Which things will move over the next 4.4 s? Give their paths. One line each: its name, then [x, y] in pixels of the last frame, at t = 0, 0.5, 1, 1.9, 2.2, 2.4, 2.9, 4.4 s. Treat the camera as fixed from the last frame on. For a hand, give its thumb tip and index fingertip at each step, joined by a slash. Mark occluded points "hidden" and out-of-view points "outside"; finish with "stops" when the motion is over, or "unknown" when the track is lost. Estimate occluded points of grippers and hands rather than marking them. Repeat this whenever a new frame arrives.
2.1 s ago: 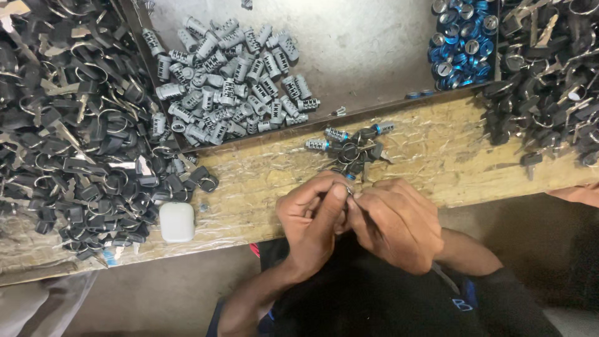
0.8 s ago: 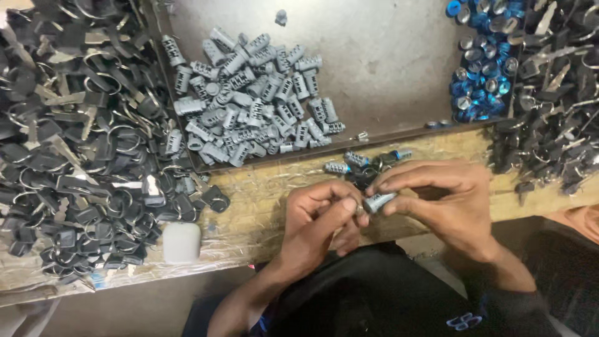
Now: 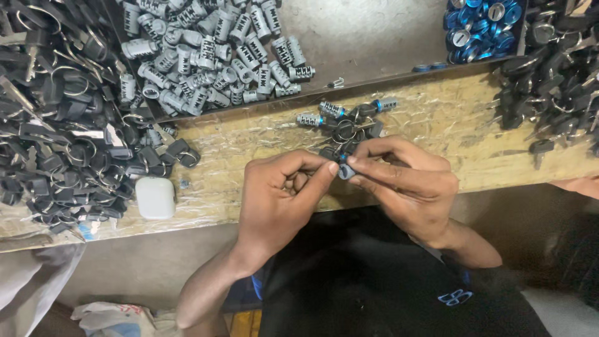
bunch of black keys with lock cylinders: [348, 131] [348, 131] [348, 131] [348, 131] [348, 131] [348, 131] [348, 131] [365, 165]
grey lock cylinder: [345, 170] [341, 169] [289, 163] [299, 150] [318, 165] [297, 174] [363, 185] [328, 163]
blue metal cap: hidden hidden hidden [426, 14] [400, 9] [402, 7] [367, 180] [338, 164]
left hand: [332, 168]/[331, 173] [336, 178]/[329, 167] [283, 165]/[281, 158] [302, 151]/[298, 144] [315, 166]/[309, 158] [301, 170]/[295, 163] [361, 185]/[355, 180] [342, 171]/[345, 154]
right hand: [357, 177]/[354, 158] [340, 189]/[347, 171] outside [425, 22]/[432, 15] outside [431, 11]/outside [373, 186]/[378, 176] [392, 171]/[388, 168]

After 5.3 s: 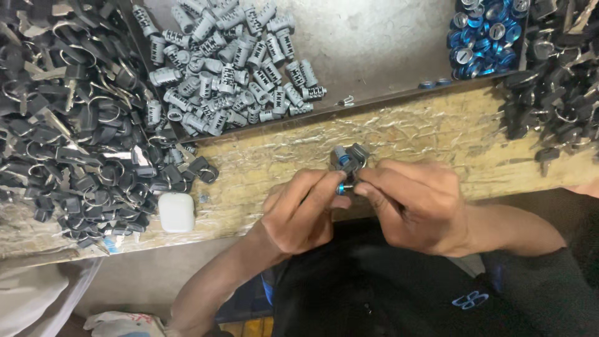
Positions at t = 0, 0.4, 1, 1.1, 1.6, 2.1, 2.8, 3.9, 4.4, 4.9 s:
bunch of black keys with lock cylinders: [352, 164] [345, 163] [402, 180] [403, 173] [368, 160] [356, 152] stops
grey lock cylinder: [335, 190] [371, 178] [444, 113] [454, 109] [400, 119] [392, 120] stops
blue metal cap: [342, 189] [390, 171] [440, 131] [448, 128] [400, 129] [393, 131] stops
left hand: [338, 186]/[339, 169] [366, 202]/[309, 130] [384, 197]/[386, 192] [383, 191]/[389, 187] [345, 173]/[338, 160] [291, 156]/[285, 146] [312, 154]/[321, 148] [347, 173]/[352, 172] [358, 174]/[358, 177] [359, 168]/[358, 173]
right hand: [364, 184]/[366, 176] [399, 158]/[389, 162] [466, 128]/[437, 143] [460, 128]/[433, 139] [472, 107]/[464, 103] outside [360, 108]/[337, 83] [381, 170]/[372, 174] [379, 172]/[370, 176] [378, 165]/[372, 169]

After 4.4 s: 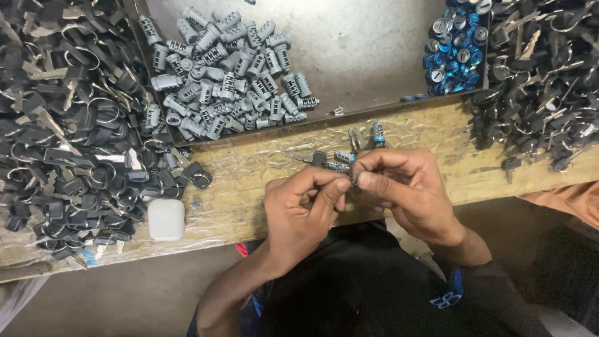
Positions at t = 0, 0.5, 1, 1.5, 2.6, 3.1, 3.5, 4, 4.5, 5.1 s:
grey lock cylinder: [302, 85] [302, 85] [302, 85] [302, 85] [302, 85] [302, 85] [302, 85] [302, 85] [366, 141] [361, 196]
left hand: [346, 181]/[346, 184] [347, 176]/[346, 180] [340, 171]/[339, 174] [336, 167]/[335, 165] [313, 174]/[318, 176] [333, 186]/[339, 183] [327, 183]/[333, 179] [308, 175]/[311, 174] [326, 181]/[337, 193] [342, 190]/[346, 200]
right hand: [365, 179]/[357, 183] [364, 173]/[358, 177] [356, 171]/[355, 176] [350, 164]/[354, 158] [361, 111]/[364, 104] [343, 190]/[357, 188] [359, 187]/[349, 176] [328, 108]/[327, 85] [366, 140]/[370, 119] [368, 193]/[357, 182]

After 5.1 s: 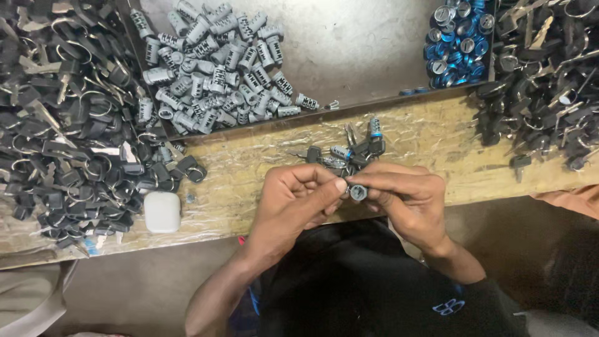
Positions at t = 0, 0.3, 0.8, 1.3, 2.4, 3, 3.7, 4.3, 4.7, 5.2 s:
bunch of black keys with lock cylinders: [354, 154] [354, 154] [354, 154] [354, 154] [354, 154] [354, 154] [355, 153] [363, 144] [352, 156] [352, 156]
grey lock cylinder: [375, 125] [375, 125] [375, 125] [375, 125] [375, 125] [375, 125] [376, 127] [379, 131] [387, 132] [387, 132]
grey lock cylinder: [358, 192] [351, 191] [342, 190] [297, 173] [335, 239] [286, 204] [302, 172] [308, 178] [308, 173] [311, 172]
blue metal cap: hidden hidden hidden hidden [339, 231] [291, 199] [309, 169] [313, 177] hidden hidden
left hand: [338, 186]/[343, 196] [340, 189]/[340, 192] [344, 195]/[336, 183] [294, 170]/[292, 166] [338, 223]/[332, 214] [291, 201]/[291, 192] [311, 175]/[313, 162] [302, 185]/[310, 167] [327, 181]/[327, 160] [327, 185]/[321, 169]
right hand: [367, 189]/[356, 178] [363, 191]/[351, 178] [355, 191]/[340, 172] [421, 13]/[426, 7] [349, 241]/[347, 217] [337, 201]/[333, 173] [350, 180]/[351, 174] [329, 180]/[333, 176] [385, 72]/[377, 55] [352, 120]/[352, 115]

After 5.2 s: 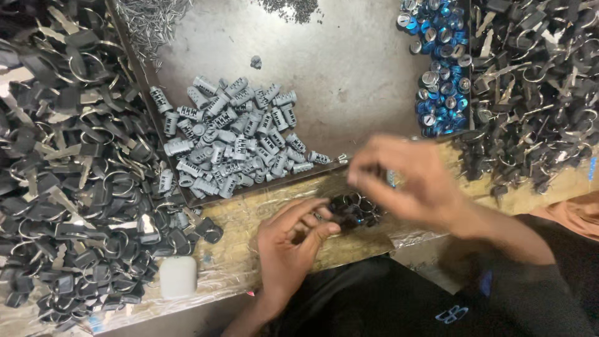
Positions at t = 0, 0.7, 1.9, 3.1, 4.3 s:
left hand: [333, 225]/[326, 210] [313, 203]/[312, 199] [360, 221]/[361, 221] [321, 212]/[321, 213] [302, 194]/[307, 195]
right hand: [355, 167]/[355, 162] [347, 35]/[338, 26] [375, 218]/[367, 219] [364, 40]/[365, 31] [355, 15]/[354, 13]

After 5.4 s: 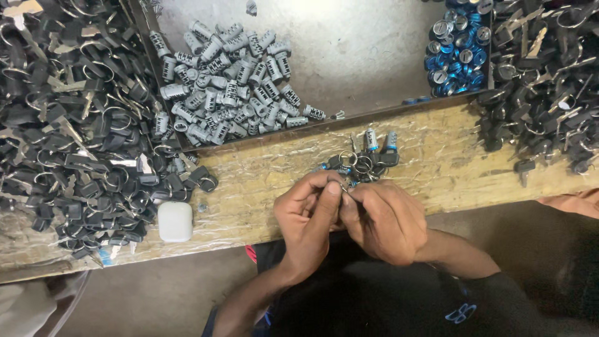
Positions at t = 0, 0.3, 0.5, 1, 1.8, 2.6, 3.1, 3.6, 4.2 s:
grey lock cylinder: [314, 112] [314, 112] [314, 112] [329, 102] [362, 186] [334, 195] [296, 179] [296, 180] [351, 255]
blue metal cap: hidden hidden hidden hidden hidden hidden hidden [377, 59] [350, 238]
left hand: [335, 189]/[341, 182] [331, 189]/[341, 183] [332, 189]/[340, 184] [307, 177]/[312, 180] [347, 182]/[349, 188] [325, 192]/[325, 184] [296, 186]/[292, 177] [295, 185]/[291, 174] [348, 243]/[350, 229]
right hand: [350, 191]/[361, 190] [350, 185]/[357, 179] [356, 194]/[346, 181] [334, 113]/[328, 93] [372, 194]/[373, 178] [369, 184]/[370, 166] [403, 63]/[406, 54] [388, 73]/[380, 54] [351, 266]/[357, 231]

